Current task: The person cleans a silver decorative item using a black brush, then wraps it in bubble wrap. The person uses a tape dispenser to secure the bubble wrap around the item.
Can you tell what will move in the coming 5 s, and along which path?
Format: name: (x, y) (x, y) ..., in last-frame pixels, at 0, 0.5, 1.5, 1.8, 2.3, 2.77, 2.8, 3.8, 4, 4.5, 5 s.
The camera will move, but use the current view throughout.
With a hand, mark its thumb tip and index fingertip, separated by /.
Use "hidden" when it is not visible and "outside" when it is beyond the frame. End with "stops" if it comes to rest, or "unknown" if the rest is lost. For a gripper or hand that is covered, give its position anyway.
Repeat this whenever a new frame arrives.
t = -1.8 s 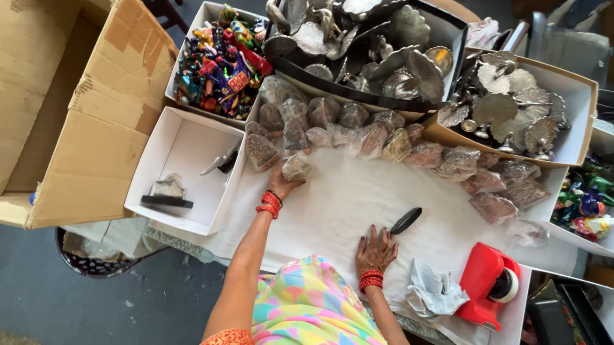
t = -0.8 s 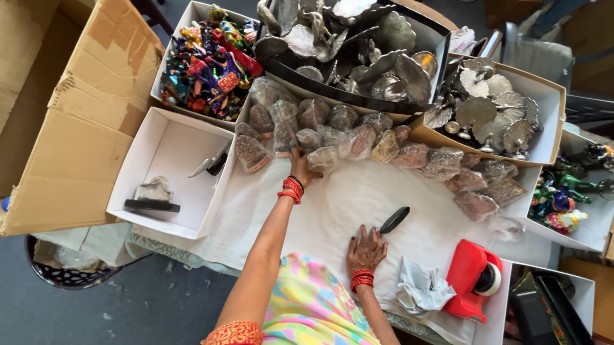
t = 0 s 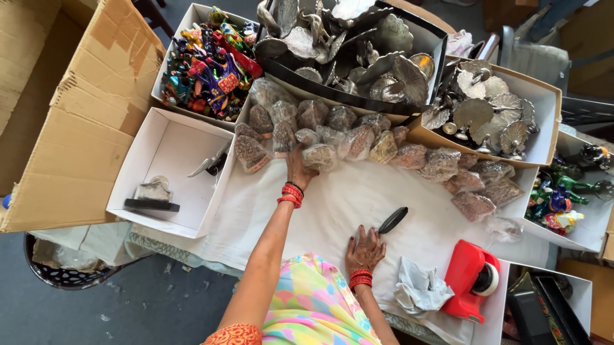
silver ornament on black rectangular base: (153, 197) (153, 197) (153, 197) (148, 185) (154, 193) (166, 199) (166, 199) (315, 198) (339, 207) (322, 198) (327, 202)
left hand: (318, 173)/(302, 143) (302, 216)/(291, 194) (185, 194)/(184, 189) (176, 199)/(151, 188) (172, 183)/(172, 182) (185, 204)/(156, 180) (183, 203)/(157, 180) (305, 192)/(314, 189) (333, 199)/(346, 195) (316, 192)/(327, 188) (326, 232)/(345, 220)
right hand: (353, 238)/(362, 225) (351, 241)/(361, 229) (335, 276)/(341, 257) (381, 268)/(406, 257) (376, 280)/(384, 265) (378, 272)/(405, 267) (379, 270)/(408, 267) (404, 269)/(405, 268) (404, 272)/(406, 270) (396, 276)/(404, 275) (389, 266)/(405, 268)

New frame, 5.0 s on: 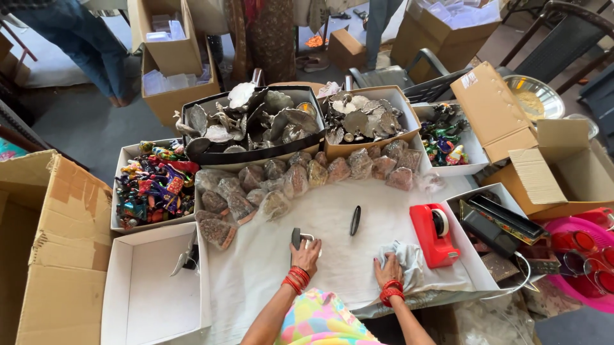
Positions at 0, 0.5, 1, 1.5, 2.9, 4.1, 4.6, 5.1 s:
black brush: (355, 220) (362, 216) (345, 256) (325, 254) (310, 234) (311, 233) (314, 242) (320, 249)
left hand: (311, 258)/(320, 239) (306, 265)/(296, 241) (315, 272)/(300, 253) (312, 275)/(292, 246) (308, 271)/(297, 246) (308, 270)/(299, 247) (309, 271)/(300, 247) (310, 268)/(303, 250)
right hand: (376, 259)/(389, 253) (348, 227)/(355, 209) (354, 270)/(338, 255) (326, 265)/(328, 244) (308, 246)/(307, 236) (307, 239)/(306, 229) (307, 248)/(306, 239) (314, 259)/(313, 250)

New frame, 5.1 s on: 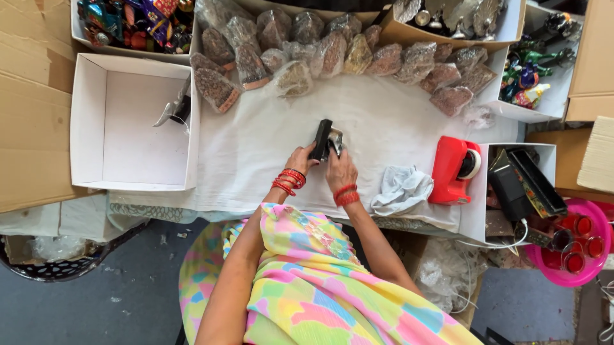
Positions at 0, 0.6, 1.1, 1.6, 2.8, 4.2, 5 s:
black brush: (334, 147) (340, 140) (346, 140) (343, 142) (341, 134) (334, 139) (337, 148)
right hand: (328, 160)/(329, 150) (342, 155)/(341, 140) (346, 152)/(345, 142) (343, 155)/(342, 145) (342, 145)/(340, 130) (334, 151)/(333, 139) (340, 162)/(337, 151)

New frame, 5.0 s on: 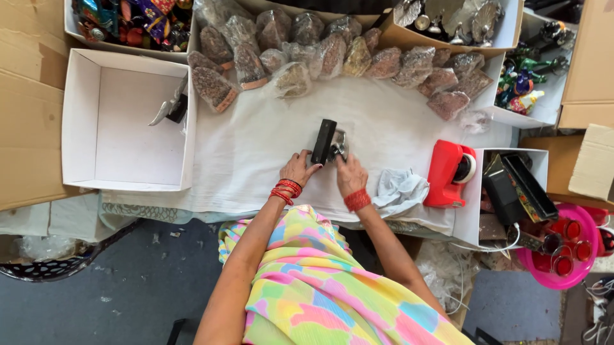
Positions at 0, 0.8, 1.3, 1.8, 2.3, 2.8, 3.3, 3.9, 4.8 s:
black brush: (337, 153) (335, 158) (331, 160) (334, 148) (332, 151) (335, 143) (338, 138) (338, 139) (331, 159)
right hand: (339, 167)/(337, 156) (331, 170)/(334, 159) (329, 171)/(330, 159) (337, 159)/(337, 149) (335, 165)/(334, 157) (338, 157)/(338, 148) (337, 151)/(337, 142) (337, 151)/(338, 146) (327, 171)/(327, 159)

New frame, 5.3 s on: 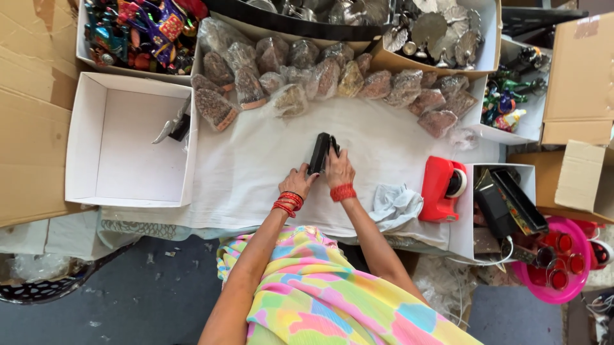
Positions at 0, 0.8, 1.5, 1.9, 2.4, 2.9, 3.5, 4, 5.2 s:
silver ornament on black rectangular base: (320, 153) (322, 155) (320, 161) (320, 160) (322, 160) (325, 163) (328, 166) (329, 164) (317, 168)
black brush: (334, 147) (326, 168) (335, 164) (334, 142) (338, 151) (341, 164) (348, 161) (350, 162) (325, 172)
left hand: (317, 173)/(307, 166) (314, 170)/(305, 168) (321, 177)/(307, 167) (321, 176)/(308, 169) (321, 176)/(310, 167) (322, 175)/(312, 167) (324, 178)/(314, 167) (325, 177)/(314, 167) (314, 183)/(305, 180)
right hand: (328, 156)/(331, 147) (323, 178)/(324, 165) (332, 177)/(333, 166) (336, 152)/(335, 140) (337, 163)/(337, 151) (338, 176)/(339, 163) (347, 173)/(348, 157) (349, 172)/(350, 161) (320, 183)/(322, 172)

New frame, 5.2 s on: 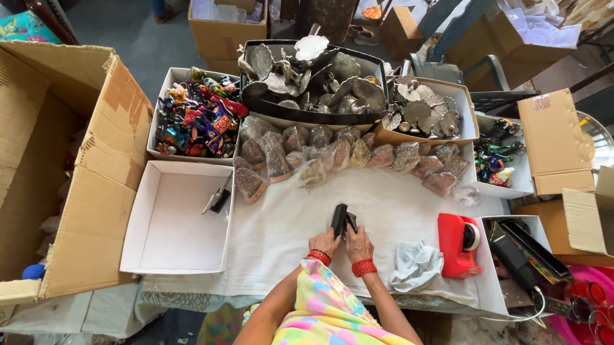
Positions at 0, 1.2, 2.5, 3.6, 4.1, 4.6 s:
silver ornament on black rectangular base: (342, 221) (338, 225) (336, 226) (350, 232) (345, 226) (344, 219)
black brush: (350, 223) (354, 220) (350, 220) (392, 248) (392, 250) (365, 237)
left hand: (340, 236)/(331, 234) (343, 241)/(331, 242) (341, 241)/(329, 245) (336, 240)/(342, 235) (339, 211)/(327, 202) (343, 236)/(333, 218)
right hand: (346, 234)/(347, 223) (355, 230)/(354, 220) (353, 231)/(352, 220) (389, 251)/(397, 246) (389, 253)/(397, 248) (365, 243)/(371, 233)

